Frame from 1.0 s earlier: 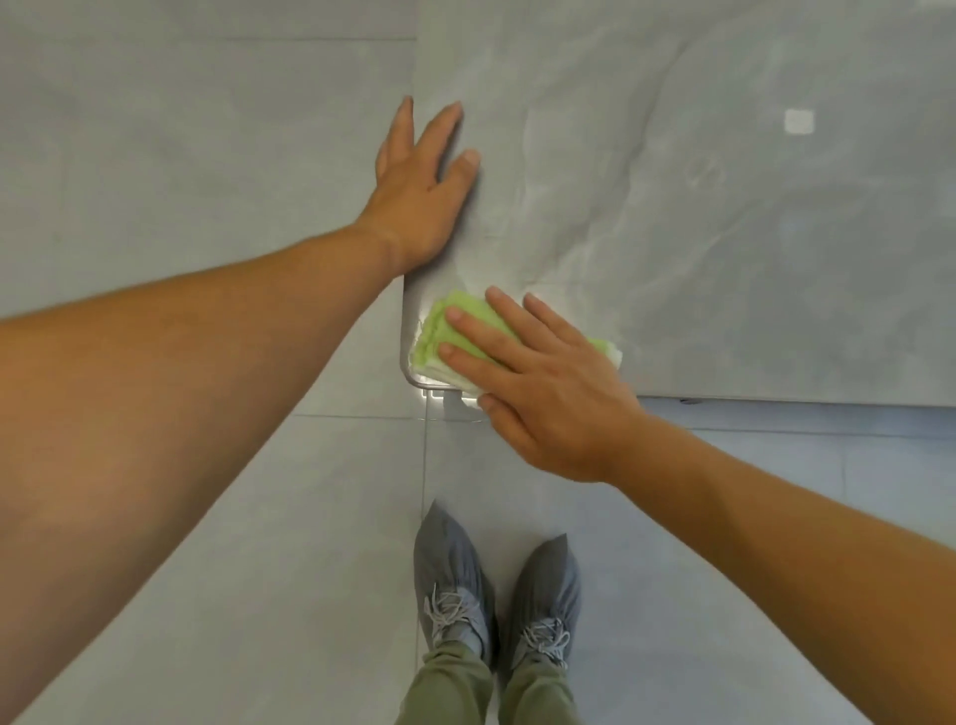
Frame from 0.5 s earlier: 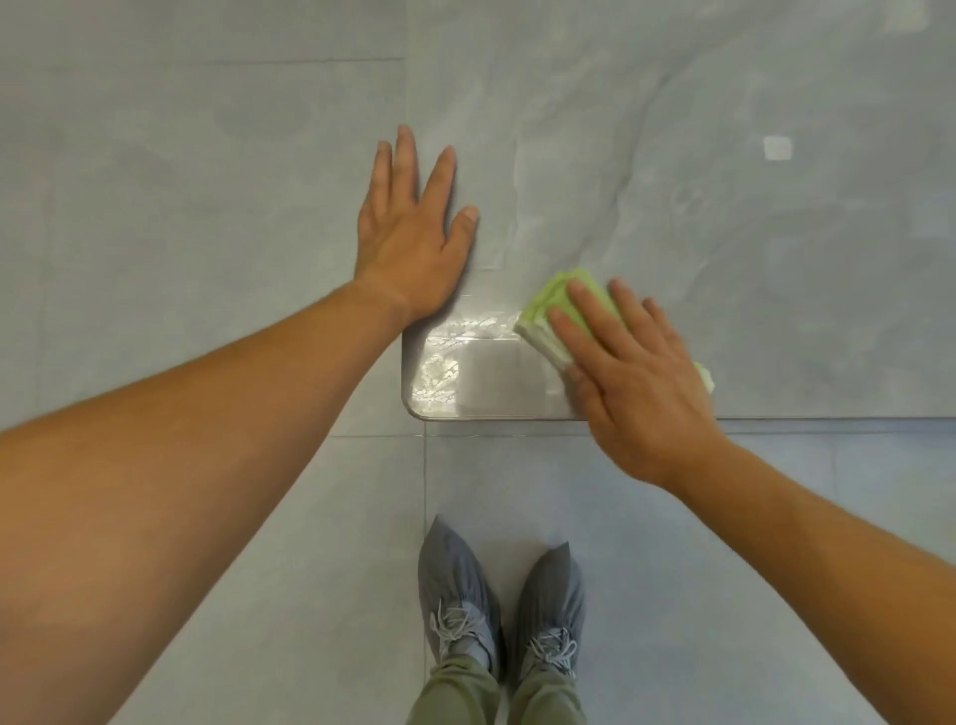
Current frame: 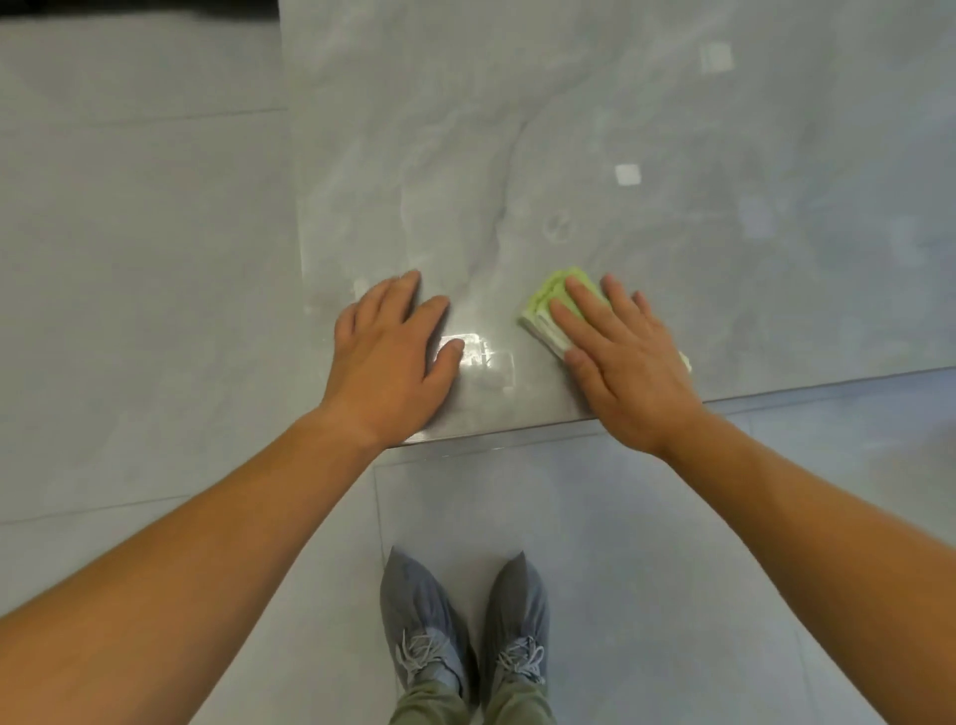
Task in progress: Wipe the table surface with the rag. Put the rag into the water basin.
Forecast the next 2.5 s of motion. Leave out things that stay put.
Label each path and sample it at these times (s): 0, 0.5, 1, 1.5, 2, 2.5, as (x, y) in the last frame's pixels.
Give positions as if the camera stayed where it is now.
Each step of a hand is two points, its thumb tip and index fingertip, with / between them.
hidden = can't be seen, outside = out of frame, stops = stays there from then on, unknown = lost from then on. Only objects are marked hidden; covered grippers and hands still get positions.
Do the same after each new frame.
green and white folded rag: (595, 332) (629, 335) (920, 398) outside outside outside
left hand: (454, 340)/(445, 306) (615, 294)/(569, 285) (887, 328)/(824, 324) outside outside outside
right hand: (568, 351)/(552, 308) (635, 362)/(672, 331) outside/(943, 415) outside outside outside

